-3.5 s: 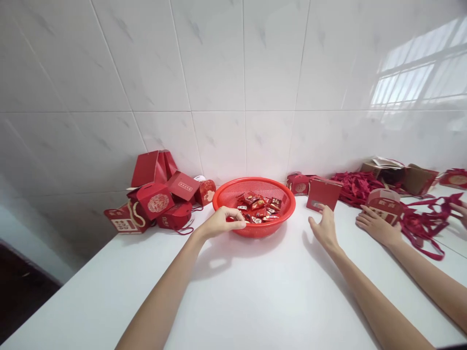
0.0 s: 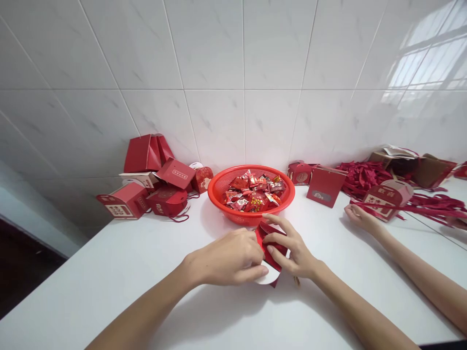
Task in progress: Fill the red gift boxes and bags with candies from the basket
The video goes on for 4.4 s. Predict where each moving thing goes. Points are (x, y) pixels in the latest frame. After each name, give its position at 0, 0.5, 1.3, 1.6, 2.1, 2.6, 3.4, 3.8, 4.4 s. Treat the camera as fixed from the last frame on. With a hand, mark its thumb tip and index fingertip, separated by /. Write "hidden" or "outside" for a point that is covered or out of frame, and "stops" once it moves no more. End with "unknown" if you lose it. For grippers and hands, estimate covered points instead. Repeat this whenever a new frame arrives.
red gift box with gold emblem and rope handles: (271, 255) (271, 254) (269, 251) (263, 260) (256, 254) (260, 253) (254, 251) stops
left hand: (266, 271)/(251, 281) (261, 270)/(255, 280) (256, 273)/(264, 249) (247, 285)/(261, 238) (243, 275)/(242, 244) (242, 270)/(245, 249) (244, 211)/(241, 216) (243, 214)/(248, 208) (245, 216)/(246, 214)
right hand: (272, 244)/(263, 245) (275, 237)/(280, 240) (292, 256)/(273, 220) (288, 275)/(265, 224) (280, 266)/(263, 224) (286, 263)/(269, 241) (285, 227)/(278, 231) (280, 230)/(275, 233) (278, 233)/(274, 236)

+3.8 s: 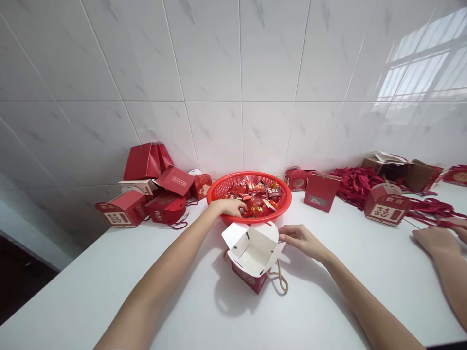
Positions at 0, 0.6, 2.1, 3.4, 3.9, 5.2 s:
left hand: (242, 221)/(246, 214) (244, 223)/(244, 221) (248, 221)/(249, 224) (259, 221)/(256, 217) (257, 223)/(255, 217) (262, 202)/(264, 195)

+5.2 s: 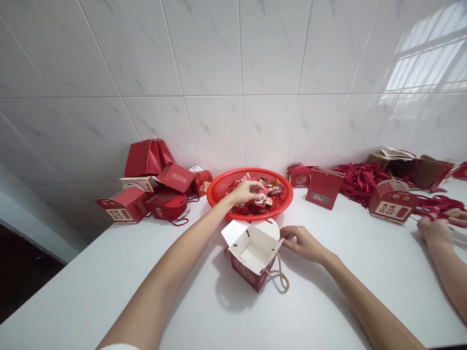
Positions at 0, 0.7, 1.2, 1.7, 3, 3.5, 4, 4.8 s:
red and white wrapped candies: (260, 197) (262, 188) (264, 189) (266, 188) stops
left hand: (262, 199)/(264, 193) (262, 189)/(257, 184) (260, 182)/(258, 185) (262, 185)/(260, 188) (250, 213)/(259, 195) (250, 216)/(259, 202) unknown
right hand: (281, 240)/(277, 244) (263, 191)/(264, 184) (262, 190)/(264, 187) (265, 191)/(265, 190) (267, 187)/(268, 185) stops

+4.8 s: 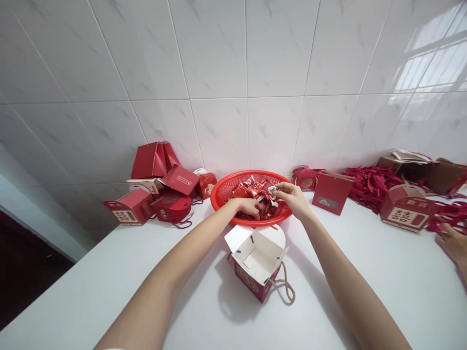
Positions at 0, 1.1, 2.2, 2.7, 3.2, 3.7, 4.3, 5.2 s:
left hand: (257, 222)/(260, 220) (269, 206)/(272, 202) (271, 203)/(262, 204) (266, 182)/(269, 193) unknown

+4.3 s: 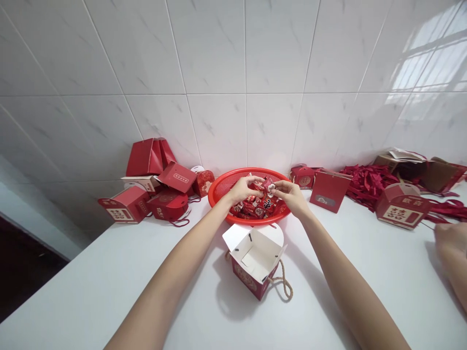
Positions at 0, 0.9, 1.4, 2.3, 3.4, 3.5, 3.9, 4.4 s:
left hand: (263, 196)/(264, 182) (264, 188)/(265, 184) (265, 188)/(265, 186) (268, 187)/(263, 190) (254, 197)/(255, 200) (254, 200)/(253, 203) (257, 218)/(257, 210) (258, 221)/(253, 211)

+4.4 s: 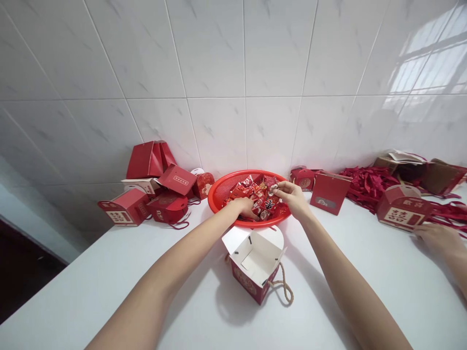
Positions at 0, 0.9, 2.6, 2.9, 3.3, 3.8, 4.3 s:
red wrapped candies: hidden hidden hidden hidden (262, 193) (253, 183) (249, 178)

